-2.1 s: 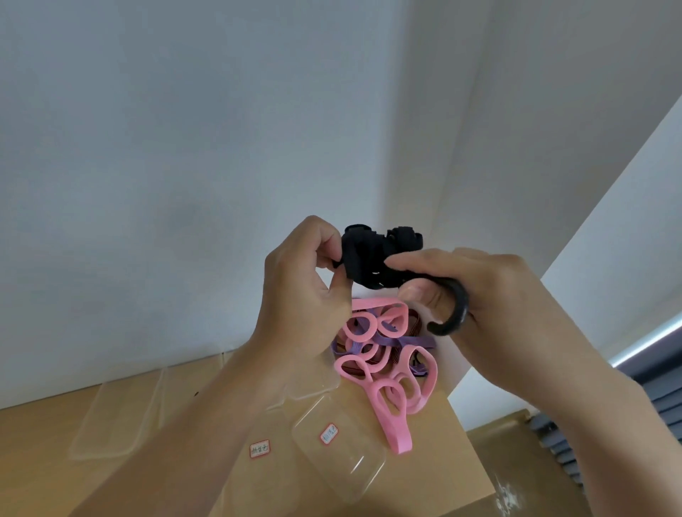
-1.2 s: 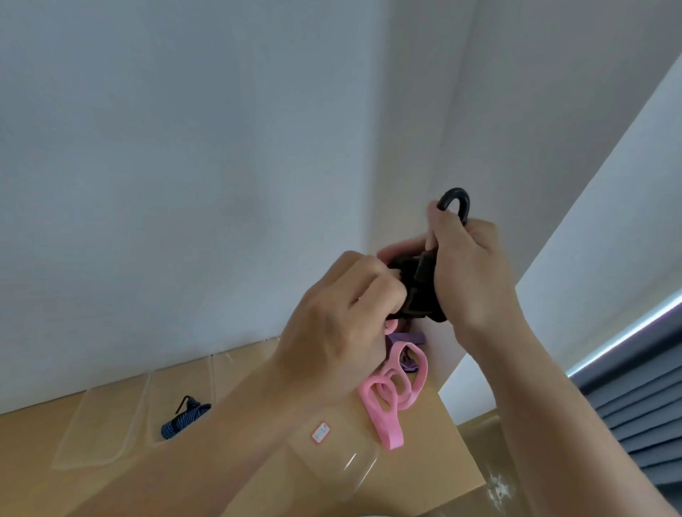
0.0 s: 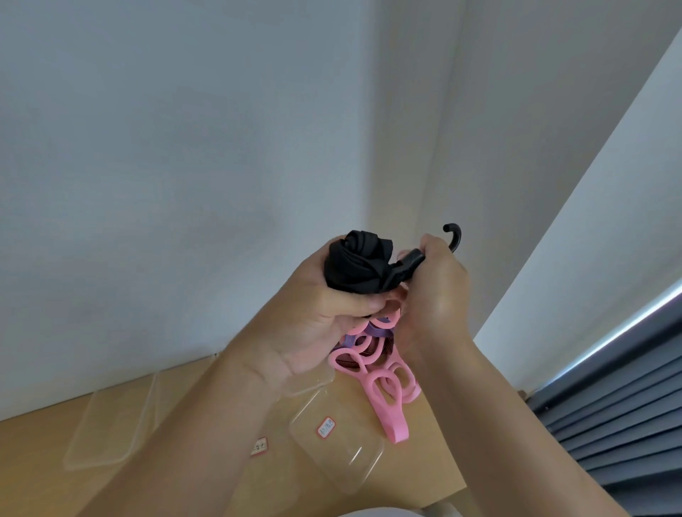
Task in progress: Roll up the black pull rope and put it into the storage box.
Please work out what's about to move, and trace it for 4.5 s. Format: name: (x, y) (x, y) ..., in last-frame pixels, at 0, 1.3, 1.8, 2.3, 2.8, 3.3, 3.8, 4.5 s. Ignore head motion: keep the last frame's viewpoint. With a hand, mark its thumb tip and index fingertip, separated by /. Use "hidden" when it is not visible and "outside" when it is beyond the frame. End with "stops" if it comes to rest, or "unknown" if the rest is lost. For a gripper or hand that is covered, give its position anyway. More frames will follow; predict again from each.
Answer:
black pull rope with hook: (364, 263) (368, 298) (374, 303) (359, 292) (370, 313) (350, 308) (330, 295) (346, 274)
left hand: (390, 311)/(396, 257) (408, 320)/(401, 299) (411, 276)/(397, 248) (386, 304)/(366, 253) (407, 338)/(368, 280) (376, 292)/(364, 273) (320, 261)/(346, 265) (356, 300)/(354, 216)
right hand: (413, 249)/(411, 262) (402, 220)/(402, 273) unknown

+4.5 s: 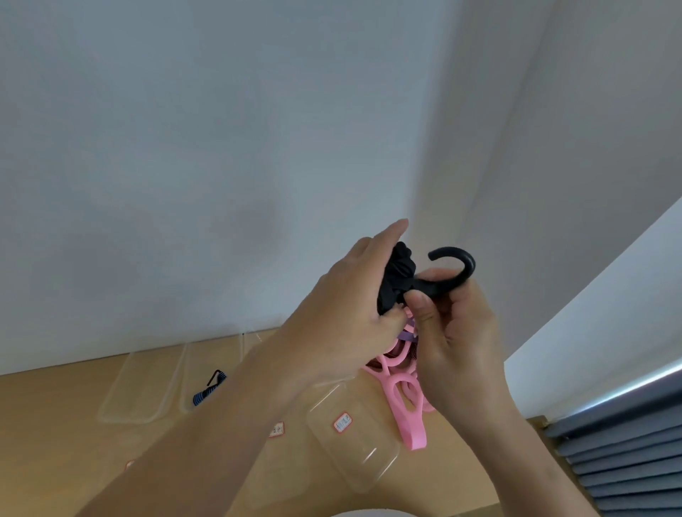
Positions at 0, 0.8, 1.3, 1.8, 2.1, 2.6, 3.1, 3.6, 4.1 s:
black pull rope with hook: (397, 277) (392, 240) (395, 234) (362, 244) (352, 237) (404, 265) (399, 258) (404, 241) (401, 247)
left hand: (404, 305)/(412, 217) (423, 258)/(420, 227) (412, 250)/(417, 206) (378, 229)/(391, 191) (360, 259)/(374, 213) (395, 294)/(422, 219) (393, 291)/(424, 192) (410, 283)/(426, 188) (406, 285)/(435, 193)
right hand: (418, 291)/(416, 284) (443, 254)/(439, 259) (477, 244)/(441, 252) (475, 283)/(445, 271) (492, 274)/(457, 277) (471, 211)/(447, 261) (417, 219)/(412, 257) (435, 209)/(396, 186) (432, 233)/(390, 207)

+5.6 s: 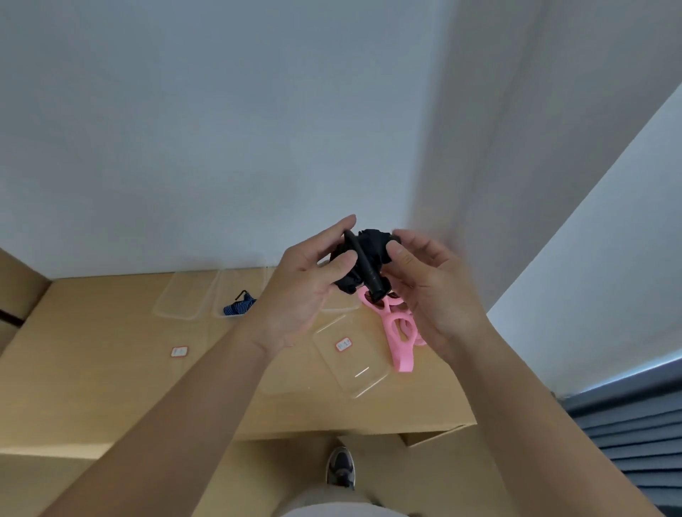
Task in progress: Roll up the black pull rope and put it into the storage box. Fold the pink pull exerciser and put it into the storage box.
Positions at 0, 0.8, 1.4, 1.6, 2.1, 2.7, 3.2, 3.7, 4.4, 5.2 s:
black pull rope with hook: (364, 261) (257, 339) (169, 307) (176, 302) (186, 277) (203, 280) (206, 278) (199, 276) stops
left hand: (352, 256)/(355, 221) (244, 357)/(247, 319) (137, 305)/(145, 300) (151, 304)/(153, 295) (179, 281)/(177, 271) (180, 282)/(186, 286) (188, 276)/(190, 281) (185, 269)/(186, 271) (275, 291)/(274, 259) (379, 355)/(374, 338)
right hand: (392, 248)/(391, 238) (272, 315)/(267, 310) (178, 303)/(184, 295) (184, 293)/(190, 289) (182, 288)/(171, 280) (190, 296)/(188, 298) (202, 287)/(199, 288) (200, 268)/(205, 272) (304, 284)/(323, 277) (431, 352)/(431, 340)

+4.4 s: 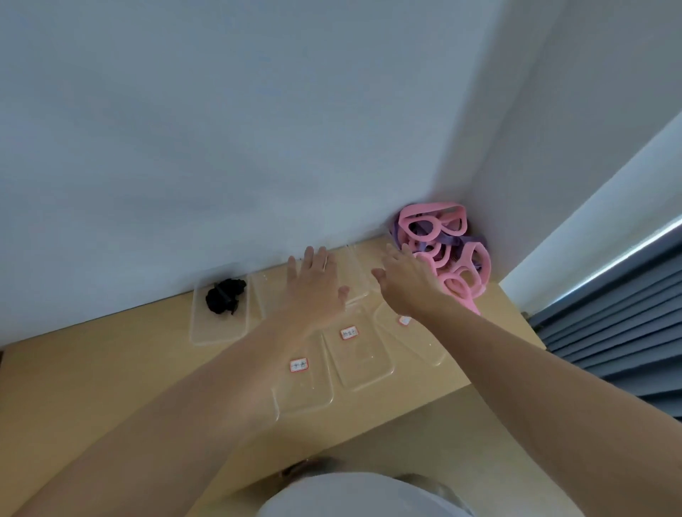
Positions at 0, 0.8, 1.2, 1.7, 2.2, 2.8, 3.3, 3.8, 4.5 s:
pink pull exerciser: (456, 290) (456, 290) (452, 289) (454, 261) (475, 163) (575, 84) (605, 76) (612, 93) (607, 95)
left hand: (343, 283)/(327, 249) (467, 316)/(452, 302) (462, 303)/(458, 304) (470, 272)/(460, 263) (489, 159)/(485, 151) (604, 29)/outside (641, 1)/outside (681, 15)/(671, 12) outside/(654, 18)
right hand: (376, 267)/(385, 256) (516, 298)/(506, 288) (478, 300)/(474, 300) (474, 266)/(467, 258) (501, 153)/(502, 133) outside (676, 2)/outside outside/(676, 3) (674, 19)/(679, 16)

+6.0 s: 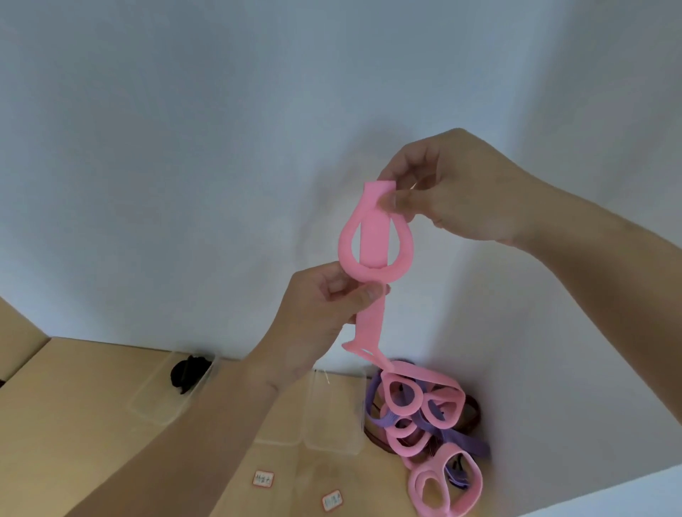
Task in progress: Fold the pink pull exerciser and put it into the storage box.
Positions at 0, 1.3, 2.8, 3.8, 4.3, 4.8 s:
pink pull exerciser: (373, 261) (369, 302) (381, 317) (372, 315) (380, 331) (371, 339)
left hand: (376, 289)/(381, 281) (352, 265)/(384, 268) (390, 300)/(393, 296) (376, 295)/(384, 280) (372, 311)/(411, 295) (364, 312)/(388, 295)
right hand: (387, 201)/(382, 197) (405, 313)/(390, 315) (398, 341)/(399, 367) (392, 307)/(404, 304) (398, 311)/(411, 318) (395, 318)/(405, 313)

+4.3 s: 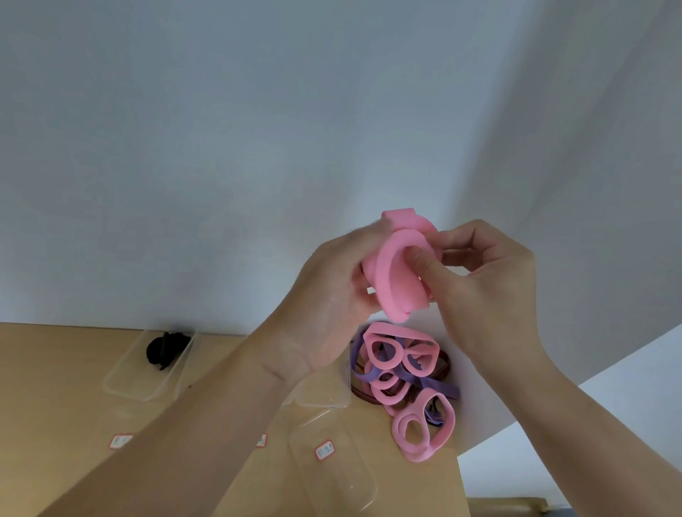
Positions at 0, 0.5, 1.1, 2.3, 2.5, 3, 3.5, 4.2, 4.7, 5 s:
pink pull exerciser: (401, 264) (390, 274) (396, 293) (379, 314) (386, 319) (398, 341) (401, 344) (399, 339) (395, 343) (379, 349)
left hand: (400, 242)/(425, 233) (384, 251)/(401, 237) (390, 271)/(406, 265) (373, 293)/(382, 283) (382, 293)/(393, 287) (405, 320)/(419, 314) (405, 326)/(421, 330) (401, 324)/(399, 313) (396, 318)/(393, 317) (376, 333)/(379, 330)
right hand: (412, 248)/(429, 250) (413, 253)/(424, 246) (426, 267)/(415, 271) (408, 300)/(392, 287) (419, 303)/(401, 294) (444, 319)/(433, 302) (431, 320)/(418, 315) (439, 313)/(409, 308) (413, 330)/(400, 321) (392, 341)/(380, 334)

